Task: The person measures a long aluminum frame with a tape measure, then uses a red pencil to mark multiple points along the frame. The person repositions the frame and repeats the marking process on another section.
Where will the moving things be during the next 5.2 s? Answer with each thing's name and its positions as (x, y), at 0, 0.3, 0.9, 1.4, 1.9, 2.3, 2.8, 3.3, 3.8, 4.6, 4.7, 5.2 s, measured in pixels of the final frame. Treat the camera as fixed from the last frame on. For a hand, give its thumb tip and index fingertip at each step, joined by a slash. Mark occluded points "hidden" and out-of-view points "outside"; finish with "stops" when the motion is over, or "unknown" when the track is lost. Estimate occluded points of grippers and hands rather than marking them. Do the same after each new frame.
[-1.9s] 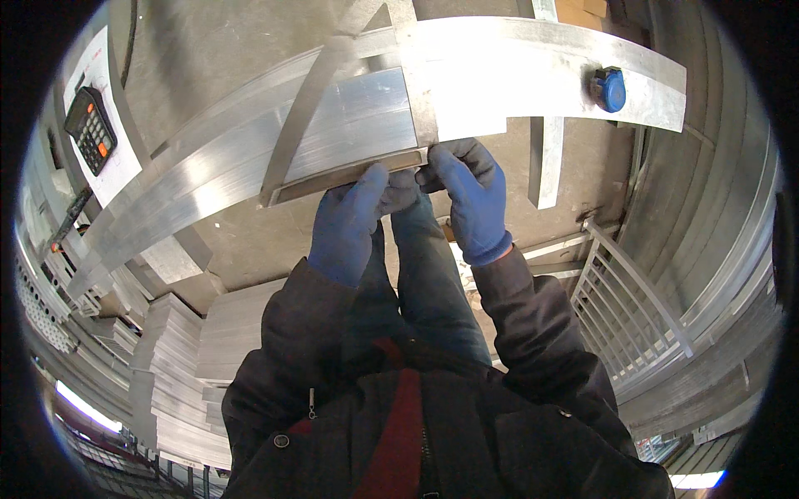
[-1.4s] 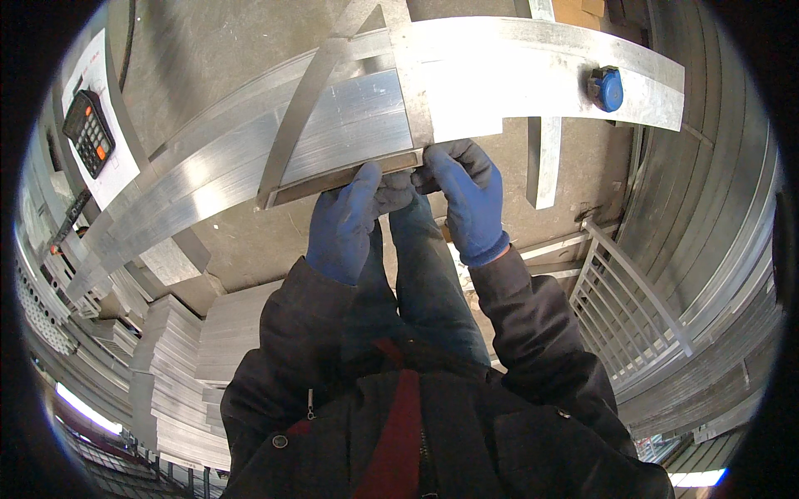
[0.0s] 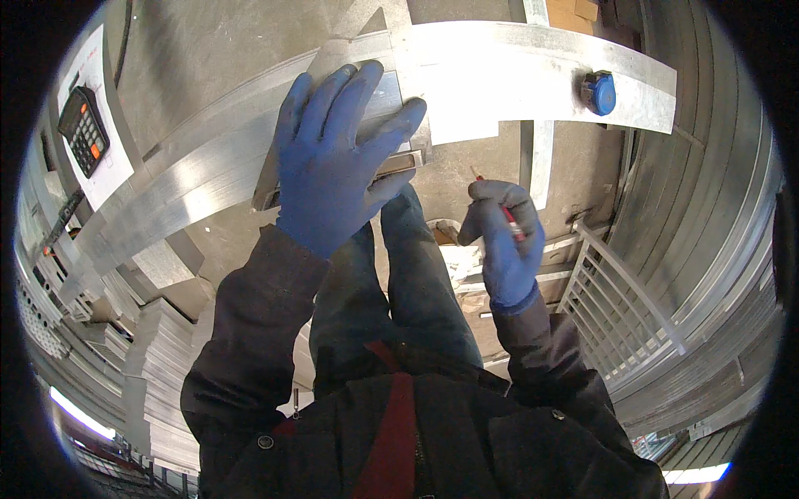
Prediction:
metal triangle square: (360, 110) (359, 110) (359, 111) (360, 111) (361, 113) (361, 113) (359, 108) (359, 111) (359, 111) (338, 119) (307, 129) (204, 175)
red pencil: (502, 208) (496, 153) (466, 118) (460, 110) (465, 147) (464, 128) (469, 143) (459, 106) (472, 195) hidden hidden hidden
left hand: (405, 162)/(418, 107) (405, 165)/(420, 108) (401, 166)/(420, 107) (400, 169)/(420, 108) (402, 172)/(422, 111) (402, 171)/(423, 110) (403, 163)/(423, 102) (406, 168)/(420, 108) (405, 165)/(421, 107) (310, 196)/(301, 178) (286, 204)/(275, 189) (210, 236)/(195, 228)
right hand: (484, 201)/(472, 183) (505, 143)/(481, 114) (453, 120)/(452, 96) (442, 111)/(441, 85) (448, 143)/(451, 121) (451, 131)/(451, 112) (454, 139)/(447, 117) (445, 108)/(446, 84) (455, 192)/(458, 174) (392, 182)/(377, 191) (367, 190)/(353, 201) (257, 220)/(256, 227)

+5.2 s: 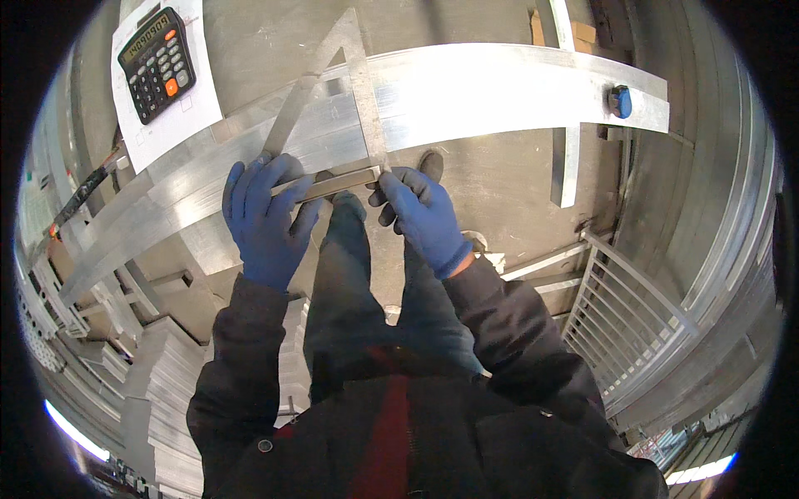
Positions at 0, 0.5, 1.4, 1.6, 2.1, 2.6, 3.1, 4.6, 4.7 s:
metal triangle square: (327, 127) (324, 123) (360, 117) (366, 119) (440, 121) (453, 127) (327, 152) (316, 135) (316, 135)
red pencil: hidden (391, 161) hidden hidden hidden hidden (403, 174) (433, 153) (433, 153)
left hand: (314, 197)/(307, 182) (315, 196)/(307, 182) (351, 190)/(344, 170) (378, 211)/(373, 184) (417, 255)/(416, 235) (394, 247)/(395, 229) (335, 223)/(340, 203) (301, 194)/(328, 188) (301, 194)/(328, 188)
right hand: (387, 178)/(374, 188) (389, 169)/(377, 183) (430, 167)/(417, 169) (437, 161)/(424, 165) (503, 155)/(488, 159) (514, 168)/(497, 170) (399, 200)/(392, 206) (432, 168)/(415, 162) (432, 168)/(414, 162)

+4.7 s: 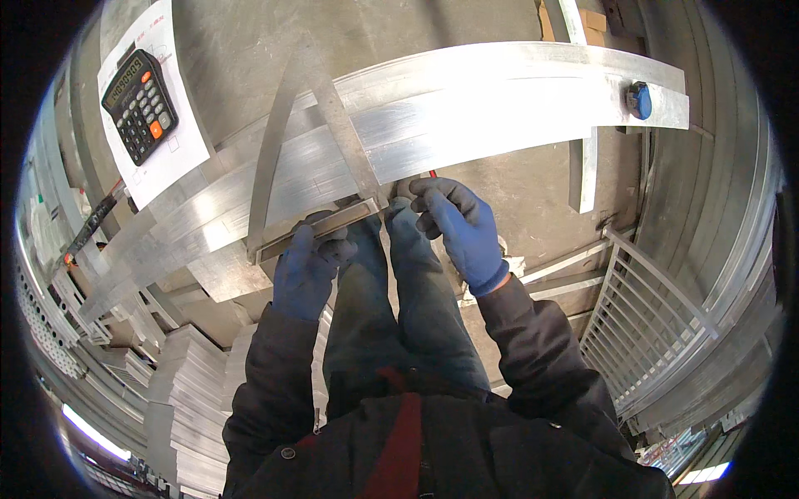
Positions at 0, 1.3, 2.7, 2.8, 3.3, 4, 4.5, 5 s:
metal triangle square: (310, 162) (322, 159) (128, 125) (132, 124) (134, 130) stops
red pencil: (433, 177) (411, 192) hidden hidden hidden (400, 280) (420, 305) hidden
blue tape measure: (639, 100) (639, 100) (637, 94) (638, 96) (554, 240) (375, 325) (385, 343) (636, 181)
left hand: (299, 227)/(326, 218) (343, 237)/(339, 223) (102, 173)/(113, 161) (105, 169)/(116, 161) (109, 169)/(110, 169) (396, 362)/(378, 263) (403, 361)/(396, 297) (218, 262)/(220, 243)
right hand: (432, 194)/(414, 187) (413, 214)/(401, 206) (624, 97)/(640, 88) (624, 99)/(637, 92) (544, 240)/(542, 219) (377, 343)/(384, 303) (400, 335)/(413, 319) (622, 161)/(615, 149)

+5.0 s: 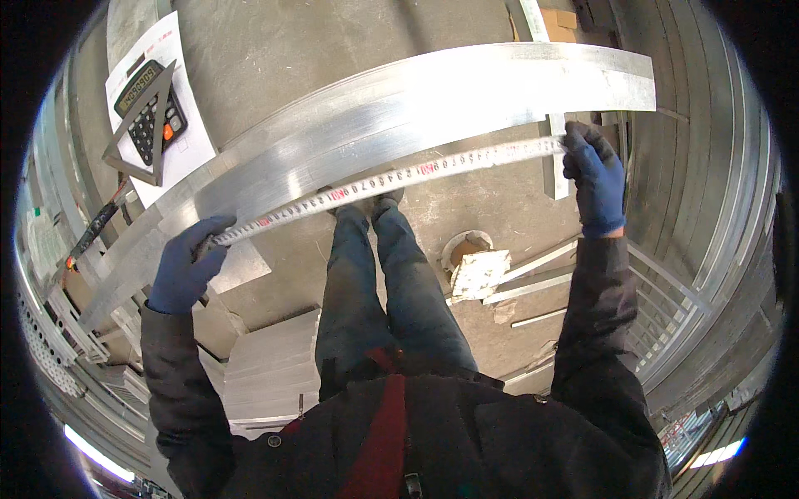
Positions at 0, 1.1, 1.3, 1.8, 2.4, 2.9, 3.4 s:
red pencil: hidden (572, 121) (571, 121) (570, 120) (568, 116) (570, 115) (594, 128)
blue tape measure: (576, 145) (562, 110) stops
left hand: (224, 246)/(224, 230) (247, 219)/(244, 227) (248, 219)/(245, 230) (251, 215)/(247, 230) (255, 213)/(252, 225) (255, 212)/(250, 228) (256, 211)/(254, 224)
right hand: (574, 136)/(568, 128) (538, 117)/(561, 106) (536, 115)/(560, 104) (536, 112)/(559, 103) (535, 108)/(556, 99) (535, 106)/(559, 96) (554, 130)/(586, 106)

